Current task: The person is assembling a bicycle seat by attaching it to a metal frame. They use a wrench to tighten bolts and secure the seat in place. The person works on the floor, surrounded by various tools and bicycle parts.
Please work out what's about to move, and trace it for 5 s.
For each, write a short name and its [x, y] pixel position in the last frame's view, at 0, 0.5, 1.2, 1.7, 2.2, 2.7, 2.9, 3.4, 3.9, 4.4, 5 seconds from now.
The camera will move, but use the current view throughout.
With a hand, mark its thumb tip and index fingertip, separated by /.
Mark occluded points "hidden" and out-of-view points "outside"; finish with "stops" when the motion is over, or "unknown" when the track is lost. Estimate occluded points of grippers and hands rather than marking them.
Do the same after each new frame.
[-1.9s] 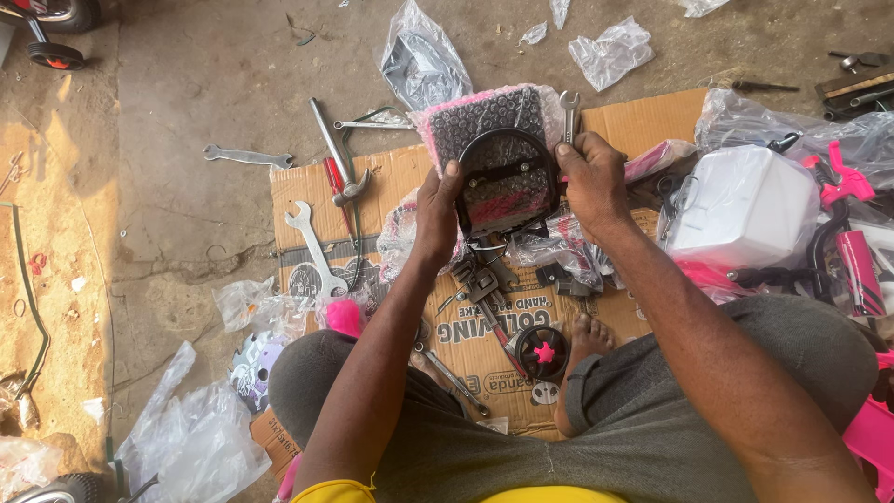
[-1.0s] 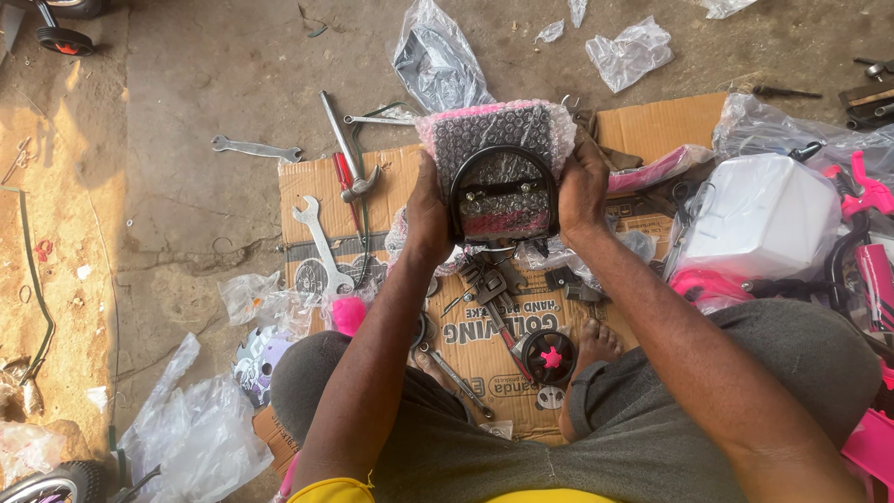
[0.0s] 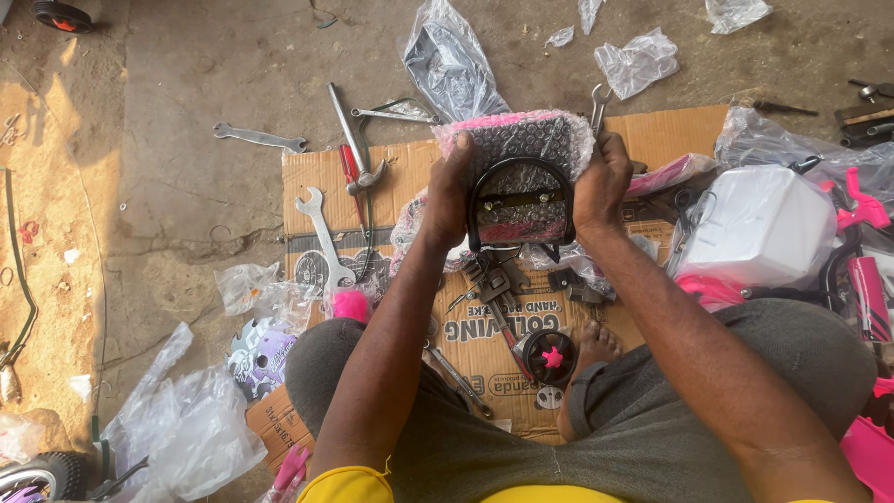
small silver wrench: [596, 116] [590, 117] [515, 214] [528, 213] [542, 137] [499, 235] [496, 244] [530, 202] [619, 129] [592, 113] [607, 124]
left hand: [459, 135]/[498, 141] [469, 146]/[503, 148] [470, 137]/[484, 153] [491, 154]/[500, 149] [470, 142]/[488, 149] [462, 146]/[480, 150] [466, 149]/[482, 151] [472, 156]/[488, 156] [460, 166]/[479, 158] [460, 171]/[482, 174] [428, 148]/[443, 177]
right hand: [586, 134]/[579, 141] [584, 143]/[574, 149] [526, 218]/[531, 220] [534, 219]/[541, 220] [554, 154]/[549, 149] [500, 236]/[492, 246] [496, 239]/[488, 248] [545, 209]/[558, 209] [600, 130]/[583, 136] [577, 121]/[567, 140] [596, 126]/[576, 128]

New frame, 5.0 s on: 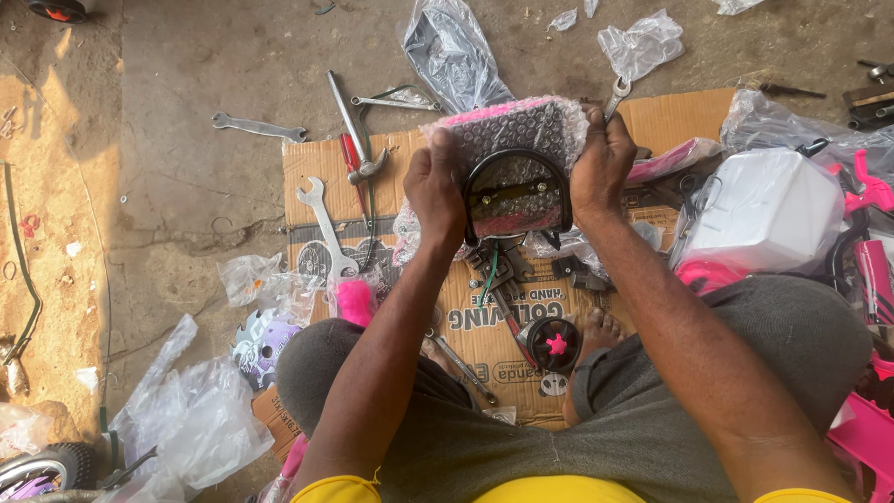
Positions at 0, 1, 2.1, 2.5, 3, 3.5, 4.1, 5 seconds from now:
bubble-wrapped pink and black seat with metal frame: [513, 172] [530, 152] [501, 144] [513, 136] [525, 134] stops
small silver wrench: [612, 108] [640, 107] [575, 132] [569, 154] [557, 152] [590, 142] [559, 170] [541, 167]
left hand: [431, 135]/[446, 164] [444, 167]/[476, 149] [489, 170]/[472, 151] [504, 166]/[488, 150] [514, 168]/[499, 151] [515, 167]/[499, 148] [518, 162]/[502, 146] [509, 165]/[499, 144]
right hand: [601, 110]/[580, 112] [623, 108]/[602, 110] [593, 138]/[579, 138] [551, 162]/[553, 131] [541, 136]/[564, 134] [602, 141]/[597, 134] [541, 218]/[539, 197] [529, 212]/[519, 195]

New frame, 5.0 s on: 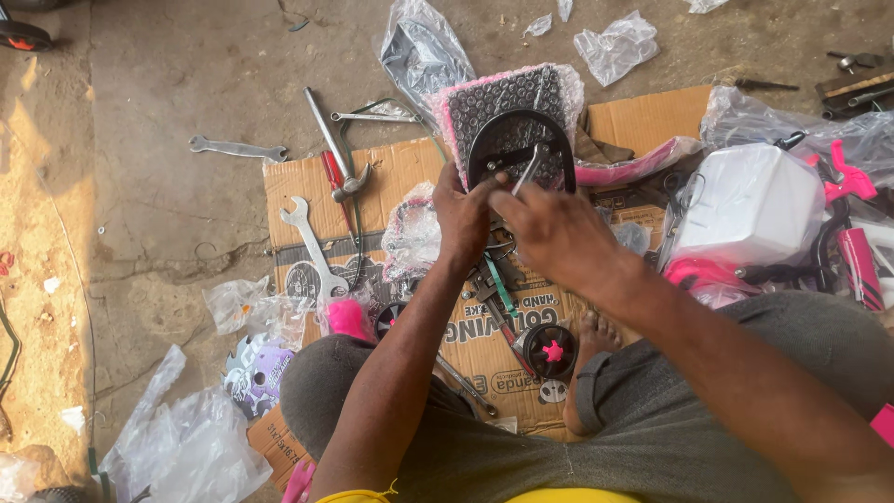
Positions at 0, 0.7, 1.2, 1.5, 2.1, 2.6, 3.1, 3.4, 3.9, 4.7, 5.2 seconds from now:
small silver wrench: [527, 176] [533, 178] [573, 163] [560, 175] [534, 199] [539, 158] [540, 160] [509, 194] [544, 161] [532, 148] [501, 194]
left hand: [494, 176]/[483, 155] [499, 174]/[484, 162] [496, 179]/[477, 162] [497, 180]/[483, 164] [505, 174]/[486, 161] [508, 184]/[487, 161] [512, 180]/[493, 166] [511, 173]/[491, 164] [503, 179]/[479, 165] [517, 182]/[490, 157] [504, 178]/[481, 158]
right hand: [518, 221]/[506, 205] [516, 230]/[512, 208] [588, 176]/[592, 159] [485, 153]/[504, 142] [540, 238]/[539, 226] [560, 151]/[559, 143] [559, 151]/[559, 150] [511, 239]/[499, 219] [572, 134]/[571, 141] [552, 129]/[560, 123] [502, 202]/[497, 228]

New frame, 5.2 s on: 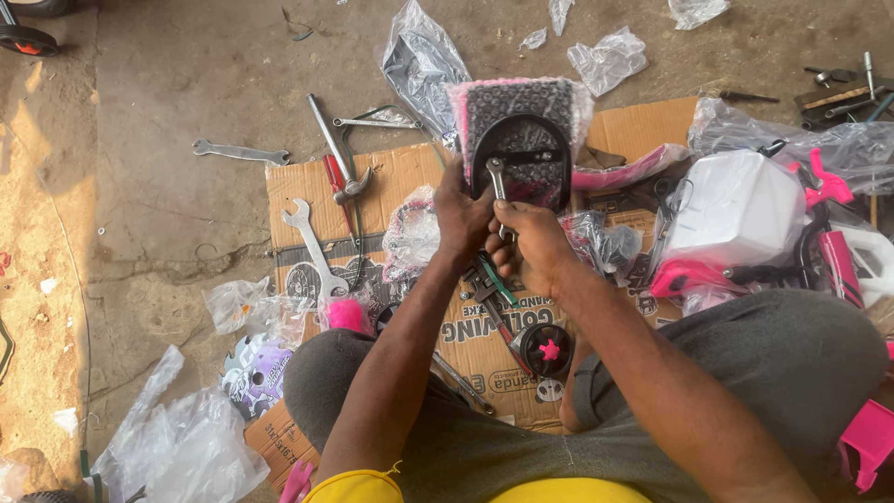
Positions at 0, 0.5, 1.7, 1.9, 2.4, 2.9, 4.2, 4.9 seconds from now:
bubble-wrapped pink and black seat with metal frame: [520, 147] [521, 159] [501, 151] [487, 147] [485, 199] [490, 201] [491, 200] [474, 170]
small silver wrench: [500, 196] [527, 179] [502, 171] [615, 132] [568, 183] [562, 170] [557, 152] [500, 242]
left hand: [503, 180]/[480, 162] [511, 194]/[483, 168] [503, 187]/[473, 164] [479, 165]/[455, 153] [424, 158]/[435, 143] [427, 212]/[460, 201] [460, 191]/[471, 206] [449, 175]/[462, 192]
right hand: [501, 204]/[496, 228] [538, 179]/[543, 176] [508, 167]/[519, 170] [597, 151]/[596, 151] [556, 182]/[547, 195] [557, 176]/[537, 177] [553, 154]/[543, 165] [497, 236]/[491, 221]

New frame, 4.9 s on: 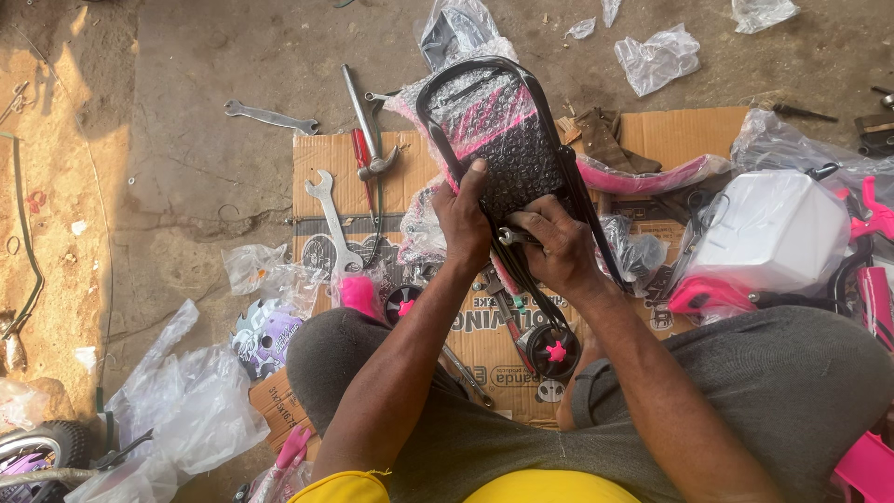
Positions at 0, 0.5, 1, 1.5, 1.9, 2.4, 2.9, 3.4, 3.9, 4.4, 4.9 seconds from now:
bubble-wrapped pink and black seat with metal frame: [503, 161] [487, 154] [497, 144] [479, 140] [481, 138] [494, 140] [477, 142] [472, 136] [479, 137] [475, 132] [470, 133]
small silver wrench: [520, 238] [522, 220] [528, 214] [506, 253] [518, 194] [511, 195] [499, 236] [512, 196] [501, 191] [516, 217] [500, 172]
left hand: [477, 164]/[487, 182] [459, 165]/[470, 176] [476, 161]/[482, 168] [460, 158]/[465, 165] [463, 157]/[469, 160] [476, 160]/[481, 159] [449, 157]/[458, 160] [447, 156]/[456, 161] [459, 156]/[463, 157] [450, 157]/[455, 156] [450, 157]/[453, 160]
right hand: [518, 231]/[513, 216] [518, 232]/[524, 215] [542, 211]/[530, 204] [500, 290]/[489, 266] [525, 190]/[525, 180] [513, 180]/[507, 169] [506, 287]/[495, 264] [510, 199]/[530, 190] [501, 172]/[500, 157] [534, 218]/[534, 206] [482, 174]/[497, 162]

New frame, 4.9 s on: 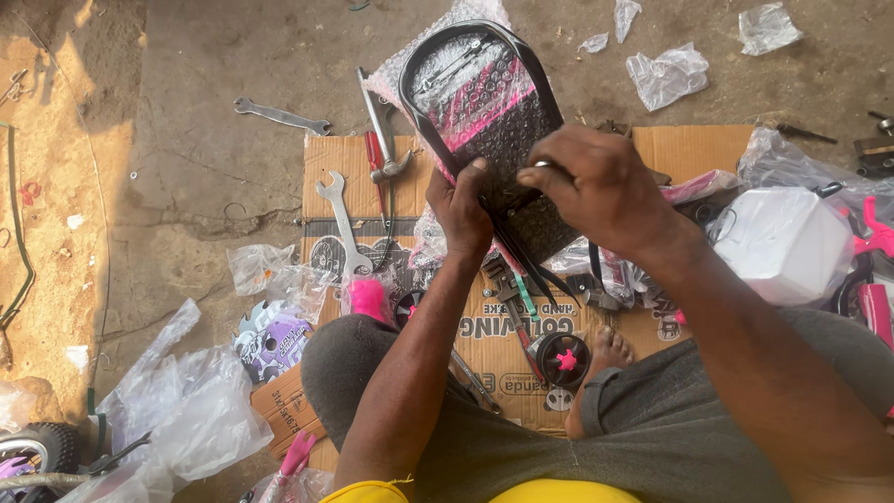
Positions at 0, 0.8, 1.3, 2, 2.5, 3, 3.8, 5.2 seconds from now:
bubble-wrapped pink and black seat with metal frame: [496, 140] [501, 137] [506, 139] [500, 138] [506, 140] [514, 134] [508, 132] [517, 133]
small silver wrench: [534, 179] [528, 243] [557, 218] [518, 265] [528, 204] [526, 209] [535, 212] hidden
left hand: [476, 163]/[477, 166] [480, 166]/[480, 162] [483, 166]/[482, 156] [482, 164]/[480, 161] [488, 168]/[486, 155] [498, 173]/[494, 156] [490, 167]/[487, 155] [497, 169]/[491, 161]
right hand: [516, 181]/[531, 169] [542, 262]/[534, 274] [574, 211]/[577, 205] [524, 283]/[520, 294] [565, 197]/[545, 195] [553, 193]/[548, 202] [563, 204]/[551, 205] [522, 205]/[523, 209]

